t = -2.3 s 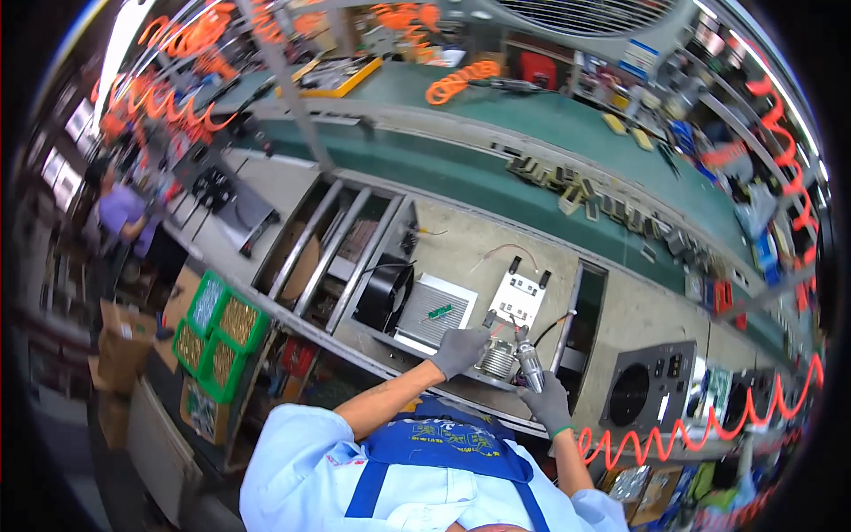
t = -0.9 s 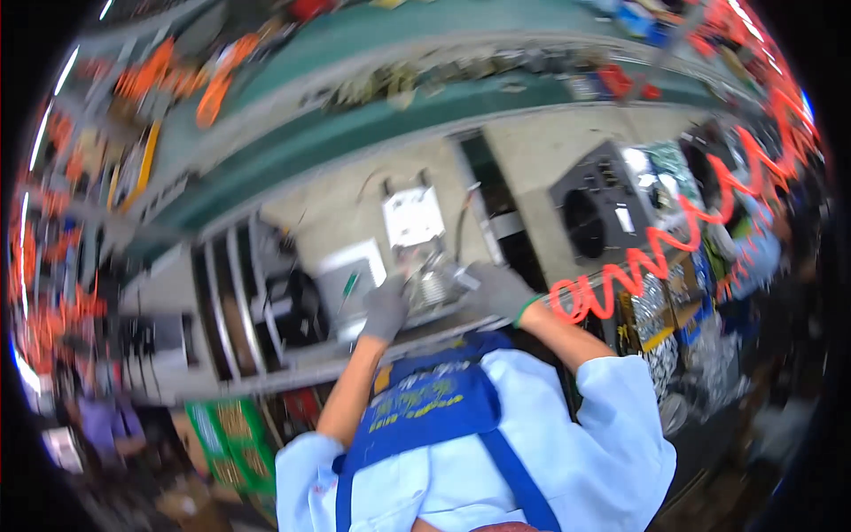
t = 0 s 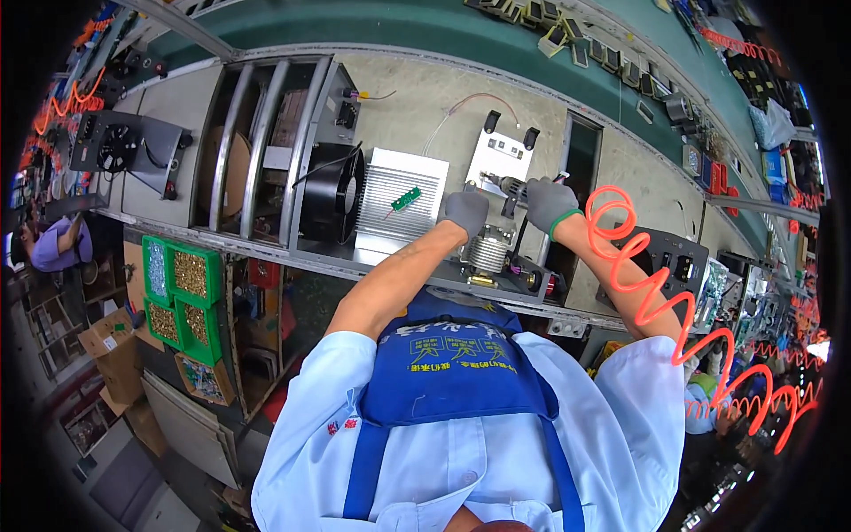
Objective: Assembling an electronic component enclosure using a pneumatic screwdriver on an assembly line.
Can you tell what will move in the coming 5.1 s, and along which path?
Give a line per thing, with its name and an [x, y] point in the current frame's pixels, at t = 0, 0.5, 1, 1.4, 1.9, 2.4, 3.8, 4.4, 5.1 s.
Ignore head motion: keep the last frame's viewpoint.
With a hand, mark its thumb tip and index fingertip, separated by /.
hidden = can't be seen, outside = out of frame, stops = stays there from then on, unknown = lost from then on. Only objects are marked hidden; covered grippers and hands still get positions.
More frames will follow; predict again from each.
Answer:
silver pneumatic screwdriver: [516, 189] [491, 173] [486, 173] [502, 160] [501, 212] [480, 262] [512, 254] [517, 245] [526, 163]
small green circuit board: [406, 198] [406, 198] [406, 198] [406, 198] [432, 186] [420, 216] [420, 158] [435, 164] [490, 168]
left hand: [478, 207]/[475, 210] [482, 215]/[482, 217] [486, 211]/[487, 212] [494, 206]/[492, 200] [427, 175]/[439, 175] [420, 196]/[429, 203] [423, 157]/[429, 143] [441, 169]/[445, 147] [488, 177]/[483, 168]
right hand: [536, 206]/[537, 194] [514, 184]/[512, 183] [508, 182]/[500, 188] [498, 120]/[494, 112] [506, 248]/[520, 218] [482, 299]/[492, 265] [508, 291]/[522, 262] [512, 279]/[524, 256] [540, 184]/[546, 171]

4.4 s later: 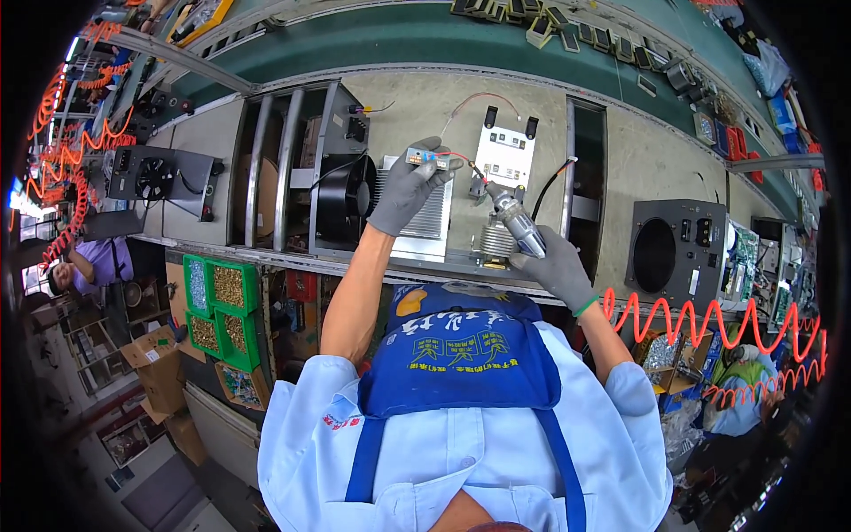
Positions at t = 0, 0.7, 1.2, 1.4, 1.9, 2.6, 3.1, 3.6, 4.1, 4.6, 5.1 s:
silver pneumatic screwdriver: [520, 226] [526, 151] [498, 136] [497, 135] [501, 133] [529, 180] [511, 247] [457, 331] [413, 345] [374, 374] [356, 365]
small green circuit board: [427, 158] [495, 162] [496, 168] [502, 169] [505, 166] [485, 167] stops
left hand: [431, 162]/[436, 143] [495, 172]/[489, 164] [497, 178]/[491, 168] [500, 178]/[494, 167] [504, 174]/[499, 165] [421, 213]/[415, 198] [416, 280]/[409, 273] [418, 256]/[417, 256] [385, 291]/[394, 293] [326, 333]/[335, 337] [314, 326]/[328, 324]
right hand: [517, 259]/[530, 238] [542, 168]/[548, 155] [516, 138]/[521, 135] [517, 136]/[523, 134] [536, 119]/[540, 115] [535, 214]/[549, 198] [506, 290]/[518, 271] [446, 366]/[465, 348] [410, 373]/[427, 359] [380, 399]/[393, 380] [364, 391]/[374, 378]

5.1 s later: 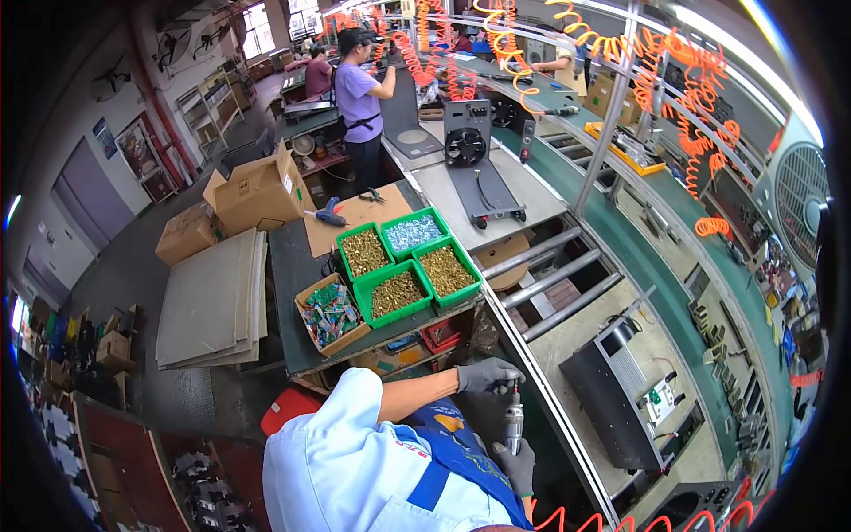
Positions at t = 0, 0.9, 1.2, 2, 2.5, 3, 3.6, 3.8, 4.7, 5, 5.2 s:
silver pneumatic screwdriver: [513, 426] [514, 423] [513, 426] [505, 412] [503, 410] [505, 425] [504, 414] [504, 408] [548, 456] [545, 482] [545, 480]
left hand: [519, 373]/[520, 383] [538, 489]/[545, 490] [533, 425]/[527, 424] [500, 389]/[497, 392] [454, 303]/[453, 304] [408, 251]/[408, 252] [406, 247]/[405, 250] [399, 244]/[396, 244] [539, 365]/[537, 366] [471, 271]/[465, 271] [422, 224]/[416, 222]
right hand: [496, 447]/[504, 447] [495, 432]/[505, 435] [496, 434]/[505, 437] [486, 423]/[495, 427] [484, 421]/[492, 427] [483, 438]/[490, 444] [481, 423]/[491, 431] [482, 417]/[495, 426] [527, 463]/[533, 470] [523, 485]/[523, 491] [526, 486]/[527, 491]

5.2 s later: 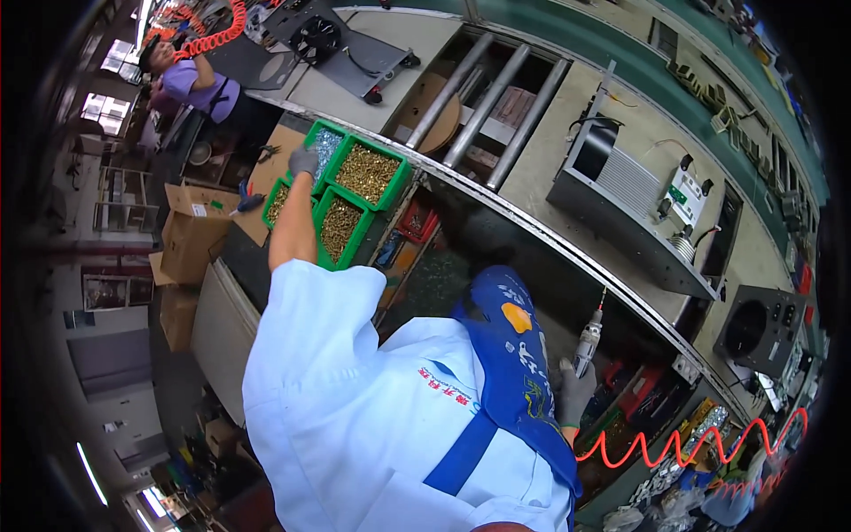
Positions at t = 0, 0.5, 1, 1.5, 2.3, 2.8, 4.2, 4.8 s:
silver pneumatic screwdriver: [586, 347] [589, 345] [598, 344] [590, 297] [585, 276] [576, 273] [544, 275] [539, 275]
white module with black brackets: [686, 197] [686, 197] [686, 197] [686, 197] [686, 197] [686, 197] [679, 207] [668, 205]
small green circuit board: [677, 196] [677, 196] [677, 196] [677, 196] [677, 196] [677, 196] [666, 206] [653, 212]
left hand: [316, 143]/[313, 144] [510, 229]/[510, 219] [553, 233]/[552, 232] [499, 231]/[501, 230] [494, 223]/[495, 224] [481, 208]/[483, 211] [700, 195]/[700, 195] [704, 190]/[703, 188]
right hand: [567, 364]/[572, 366] [565, 359]/[572, 361] [572, 360]/[580, 360] [571, 317]/[579, 319] [566, 296]/[576, 298] [556, 293]/[567, 293] [524, 278]/[542, 289] [523, 279]/[541, 291]

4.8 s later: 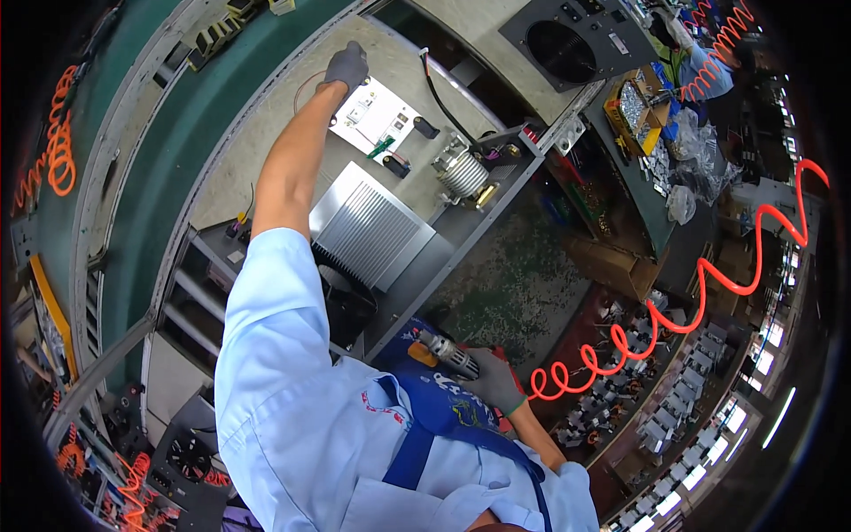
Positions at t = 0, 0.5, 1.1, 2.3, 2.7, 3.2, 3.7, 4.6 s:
silver pneumatic screwdriver: [451, 355] [450, 338] [456, 335] [446, 322] [438, 317] [434, 317] [437, 324] [499, 326]
white module with black brackets: [374, 117] [324, 154] [363, 211] [364, 211] [353, 225] stops
small green circuit board: [380, 146] [336, 195] [372, 250] [366, 252] [371, 285] stops
left hand: [363, 54]/[359, 53] [295, 59]/[292, 61] [341, 126]/[329, 120] [346, 144]/[340, 139] [377, 271]/[377, 263] [386, 283]/[375, 289] [389, 290]/[379, 288] [423, 235]/[419, 230]
right hand: [455, 380]/[465, 353] [454, 367]/[460, 344] [458, 365]/[465, 345] [447, 348]/[454, 330] [440, 343]/[446, 324] [435, 343]/[443, 325] [439, 348]/[450, 332] [492, 350]/[502, 335]

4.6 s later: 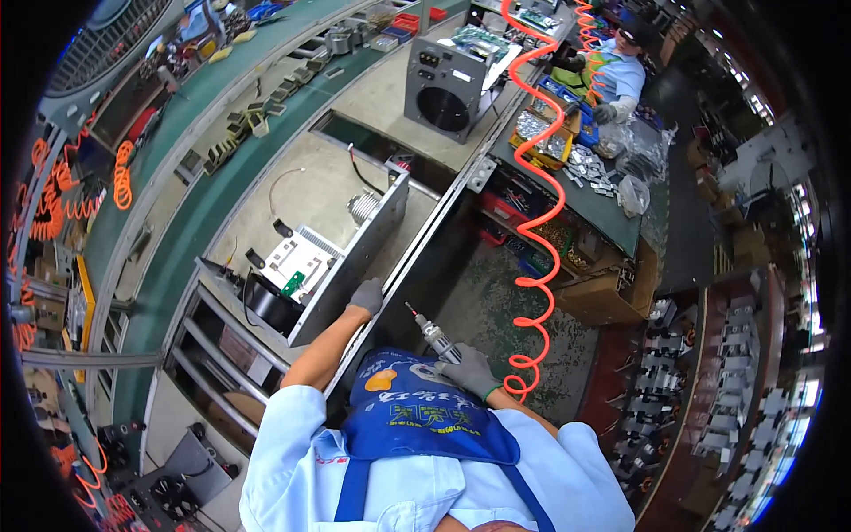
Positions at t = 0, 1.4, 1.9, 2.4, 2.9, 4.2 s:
silver pneumatic screwdriver: [440, 343] [412, 315] [398, 313] [393, 307] [388, 316] [375, 300]
left hand: [372, 291]/[370, 289] [363, 251]/[349, 252] [366, 254]/[353, 251] [364, 250]/[351, 250] [361, 259]/[351, 249] [343, 312]/[338, 309]
right hand: [436, 367]/[450, 355] [419, 341]/[430, 331] [401, 338]/[415, 327] [396, 334]/[408, 322] [389, 341]/[404, 324] [377, 324]/[384, 318]

